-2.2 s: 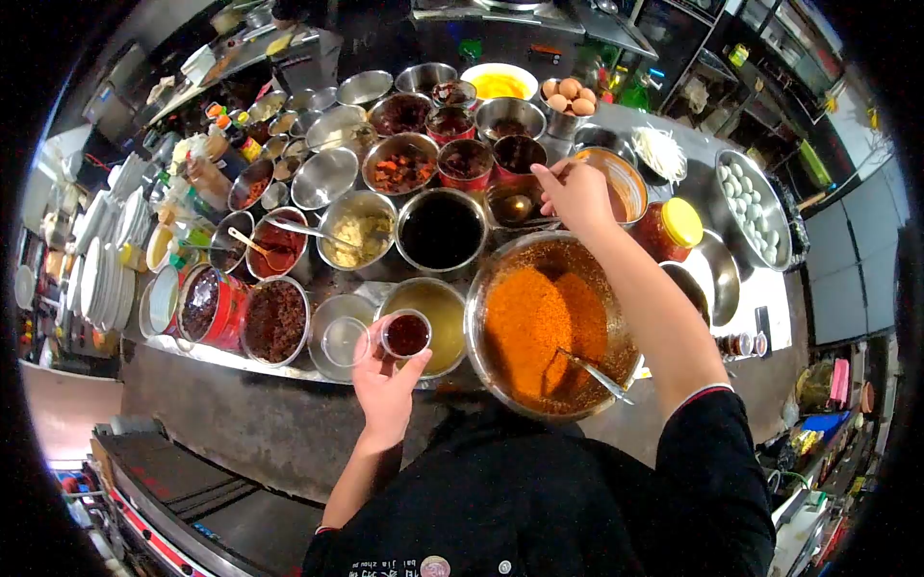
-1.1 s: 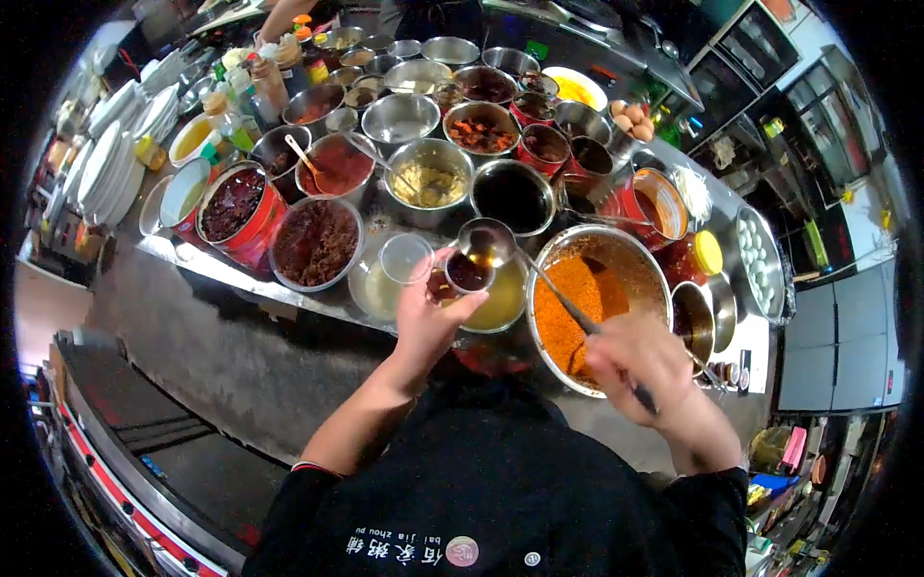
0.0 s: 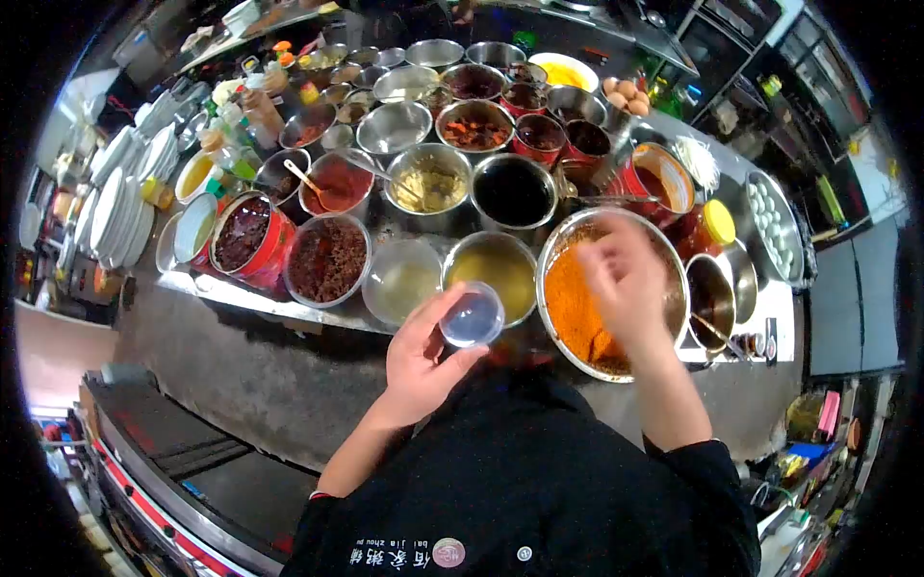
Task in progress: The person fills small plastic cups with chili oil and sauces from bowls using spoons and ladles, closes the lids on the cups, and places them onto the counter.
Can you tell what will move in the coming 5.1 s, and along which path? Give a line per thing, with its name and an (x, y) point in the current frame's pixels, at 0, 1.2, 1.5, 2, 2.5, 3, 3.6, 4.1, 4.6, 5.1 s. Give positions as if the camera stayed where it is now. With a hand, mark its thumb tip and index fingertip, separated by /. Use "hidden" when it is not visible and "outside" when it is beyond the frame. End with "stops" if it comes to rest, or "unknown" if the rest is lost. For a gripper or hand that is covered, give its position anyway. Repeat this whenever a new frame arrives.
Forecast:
clear plastic sauce cup with hinged lid: (471, 314) (702, 442) (729, 443) (763, 400) (767, 355) (761, 345) stops
clear plastic sauce cup with hinged lid: hidden hidden (766, 349) (766, 349) (766, 349) (766, 349) (774, 326) (796, 333) (773, 378) (686, 414)
left hand: (480, 354)/(458, 285) (725, 423)/(720, 433) (753, 429)/(747, 429) (778, 390)/(775, 382) (765, 369)/(762, 363) (764, 372)/(762, 368) (774, 367)/(770, 363) (785, 361)/(782, 350) (796, 366)/(794, 352) (721, 420)/(712, 378)
right hand: (583, 247)/(601, 215) (740, 429)/(725, 431) (753, 444)/(747, 434) (775, 405)/(795, 378) (768, 356)/(779, 332) (774, 330)/(772, 324) (774, 316)/(771, 314) (801, 310)/(797, 311) (802, 351)/(796, 340) (745, 367)/(740, 351)

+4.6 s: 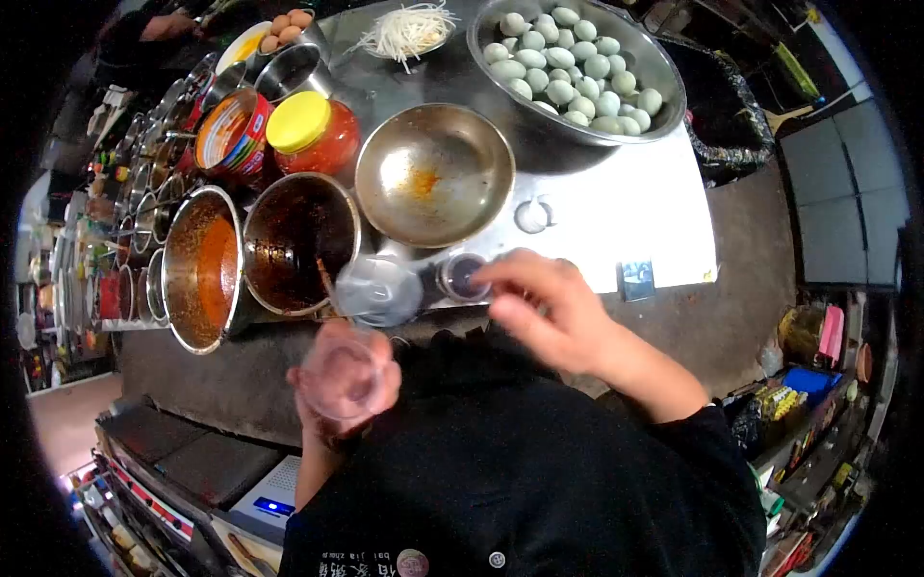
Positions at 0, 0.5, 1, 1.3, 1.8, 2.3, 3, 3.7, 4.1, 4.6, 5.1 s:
clear plastic sauce cup with hinged lid: (345, 378) (199, 396) (208, 397) (210, 388) (210, 371) (219, 367) (214, 331) (197, 310) (191, 318) (184, 332) (149, 349)
long chili-stained steel ladle: (326, 283) (326, 283) (317, 254) (293, 282) (316, 295) (331, 289) (274, 291) (211, 362) (236, 365) (319, 275) (220, 304)
left hand: (278, 376)/(350, 329) (160, 410)/(180, 364) (178, 420)/(196, 369) (188, 411)/(195, 362) (189, 398)/(198, 347) (195, 395)/(210, 341) (222, 357)/(208, 313) (225, 330)/(204, 292) (219, 334)/(196, 293) (208, 352)/(186, 312) (159, 363)/(140, 339)
right hand: (495, 309)/(481, 277) (304, 346)/(325, 313) (283, 265)/(292, 260) (270, 307)/(263, 293) (299, 312)/(306, 306) (333, 290)/(331, 290) (250, 309)/(265, 300) (202, 463)/(184, 442) (232, 485)/(228, 455) (345, 302)/(347, 298) (211, 281)/(207, 256)

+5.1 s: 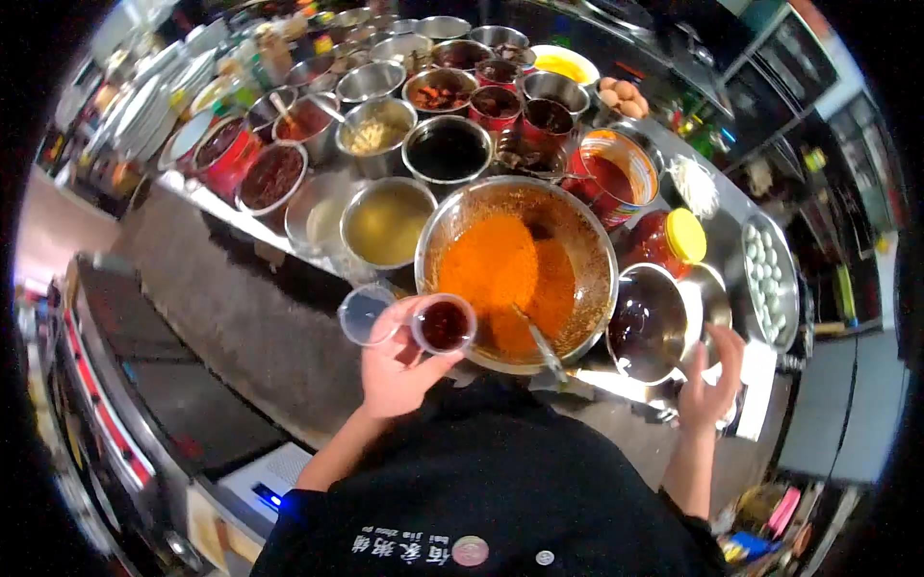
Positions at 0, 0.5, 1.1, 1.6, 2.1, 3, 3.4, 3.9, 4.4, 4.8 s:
clear plastic sauce cup with hinged lid: (443, 325) (275, 231) (270, 211) (351, 184) (422, 160) (358, 165) (321, 180) (319, 192) (337, 189) (317, 192)
small steel ladle: hidden (512, 149) (545, 149) (545, 132) (473, 111) (504, 129) (437, 151) (439, 143) (321, 175) (377, 198)
left hand: (458, 357)/(433, 300) (280, 255)/(271, 211) (274, 232)/(268, 193) (347, 208)/(351, 165) (423, 181)/(424, 150) (359, 186)/(356, 153) (323, 203)/(319, 167) (322, 211)/(318, 180) (336, 209)/(333, 180) (319, 212)/(314, 182)
right hand: (698, 347)/(711, 330) (533, 236)/(574, 223) (536, 139)/(540, 150) (552, 141)/(556, 142) (514, 140)/(515, 133) (530, 159)/(526, 144) (449, 167)/(446, 155) (465, 148)/(469, 147) (351, 217)/(337, 200) (403, 229)/(400, 219)

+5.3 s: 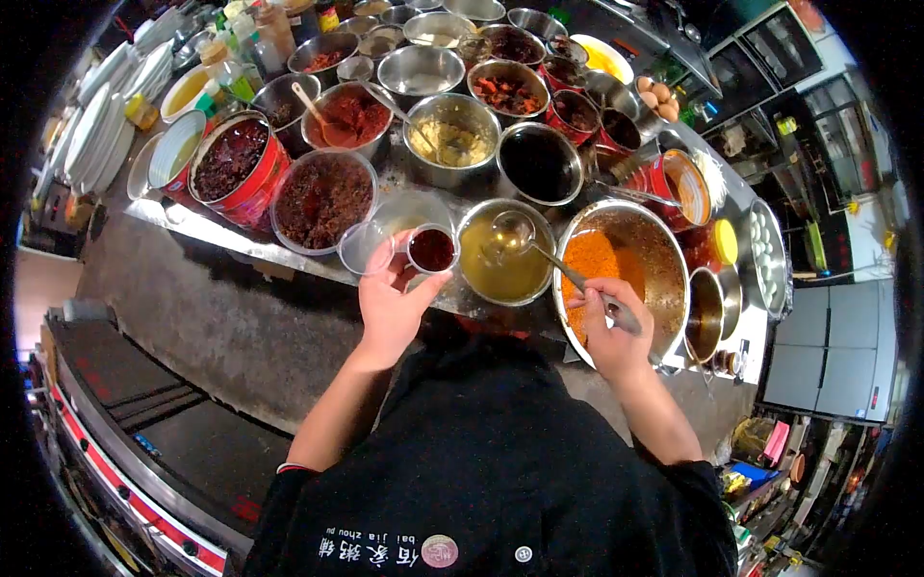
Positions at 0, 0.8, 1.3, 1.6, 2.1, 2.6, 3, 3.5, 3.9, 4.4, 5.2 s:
clear plastic sauce cup with hinged lid: (432, 250) (463, 254) (485, 279) (563, 328) (701, 394) (732, 411) (727, 419) (734, 420) (751, 413) stops
small steel ladle: (567, 271) (587, 276) (544, 299) (606, 325) hidden hidden hidden hidden hidden hidden hidden
left hand: (447, 276)/(421, 233) (476, 284)/(454, 236) (488, 313)/(445, 226) (559, 362)/(571, 309) (697, 411)/(717, 380) (741, 396)/(740, 392) (738, 403)/(734, 407) (741, 413)/(737, 408) (760, 407)/(757, 401) (761, 400)/(752, 409) (754, 397)/(747, 405)
right hand: (587, 294)/(588, 286) (620, 328)/(623, 321) (550, 323)/(572, 285) (631, 351)/(632, 301) (720, 383)/(711, 373) (749, 402)/(741, 403) (746, 413)/(737, 415) (754, 420)/(745, 412) (759, 419)/(758, 404) (768, 403)/(758, 408) (757, 424)/(764, 397)

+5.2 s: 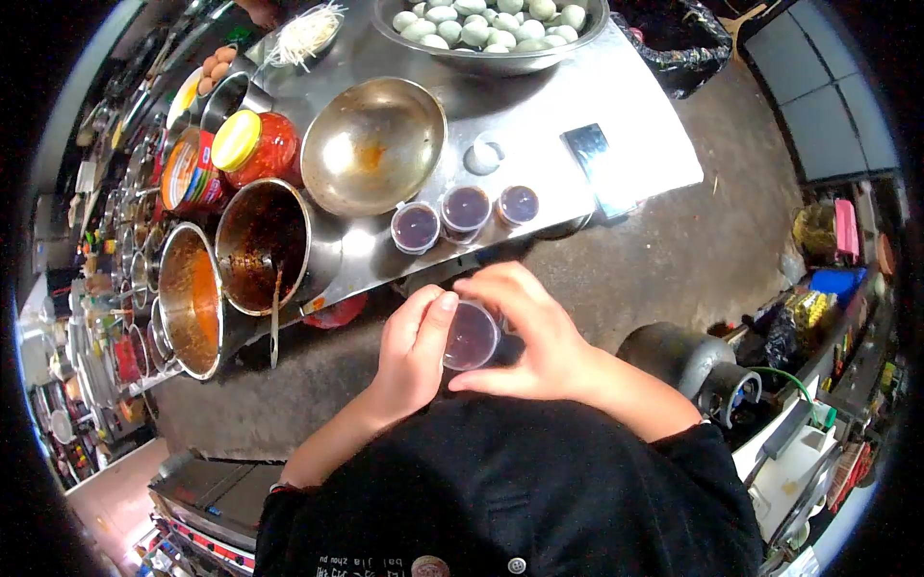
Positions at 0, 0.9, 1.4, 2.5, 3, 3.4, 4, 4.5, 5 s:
clear plastic sauce cup with hinged lid: (468, 335) (521, 198) stops
clear plastic sauce cup with hinged lid: (484, 156) (484, 156) (487, 153) (518, 123) (514, 101) (330, 401) (196, 432) (180, 422) (193, 399)
long chili-stained steel ladle: (276, 310) (276, 310) (276, 310) (276, 310) (276, 310) (276, 310) (276, 310) (255, 266) (241, 295)
left hand: (444, 295)/(458, 314) (416, 304)/(431, 302) (385, 326)/(391, 316) (417, 325)/(425, 319) (417, 342)/(423, 334) (276, 393)/(324, 342) (189, 455)/(204, 407) (179, 450)/(180, 402) (193, 426)/(187, 378)
right hand: (464, 372)/(468, 283) (520, 213)/(542, 164) (517, 152)/(517, 145) (534, 132)/(539, 125) (521, 120)/(525, 91) (363, 383)/(288, 371) (260, 351)/(248, 327) (233, 283)/(239, 274) (243, 328)/(228, 314)

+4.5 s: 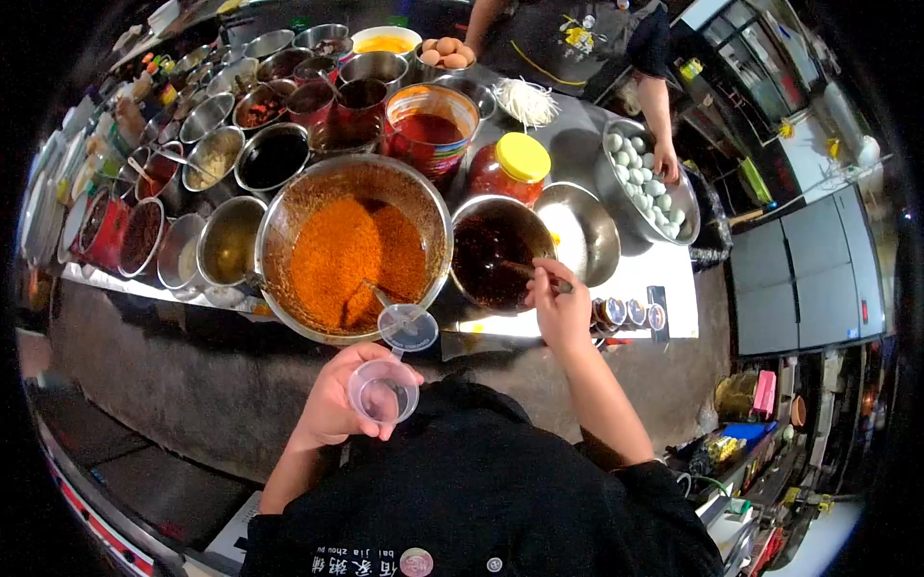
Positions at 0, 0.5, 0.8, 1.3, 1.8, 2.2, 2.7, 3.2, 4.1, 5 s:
clear plastic sauce cup with hinged lid: (383, 391) (435, 364) (487, 356) (501, 378) (485, 393) (470, 391) (484, 356) (508, 287) (528, 272) (251, 331)
long chili-stained steel ladle: (525, 271) (510, 286) (549, 302) (555, 298) (556, 305) (559, 299) (586, 274) (631, 285) (630, 272) (517, 271)
left hand: (374, 436)/(391, 362) (451, 401)/(425, 335) (510, 388)/(472, 329) (528, 407)/(488, 352) (506, 425)/(470, 362) (494, 422)/(460, 360) (502, 381)/(473, 337) (526, 310)/(492, 274) (551, 296)/(516, 261) (279, 357)/(225, 313)
right hand: (533, 275)/(532, 270) (541, 318)/(531, 298) (582, 309)/(570, 299) (594, 299)/(578, 297) (594, 319)/(582, 308) (603, 300)/(584, 294) (640, 274)/(620, 268) (708, 311)/(689, 293) (712, 302)/(692, 284) (529, 246)/(531, 224)

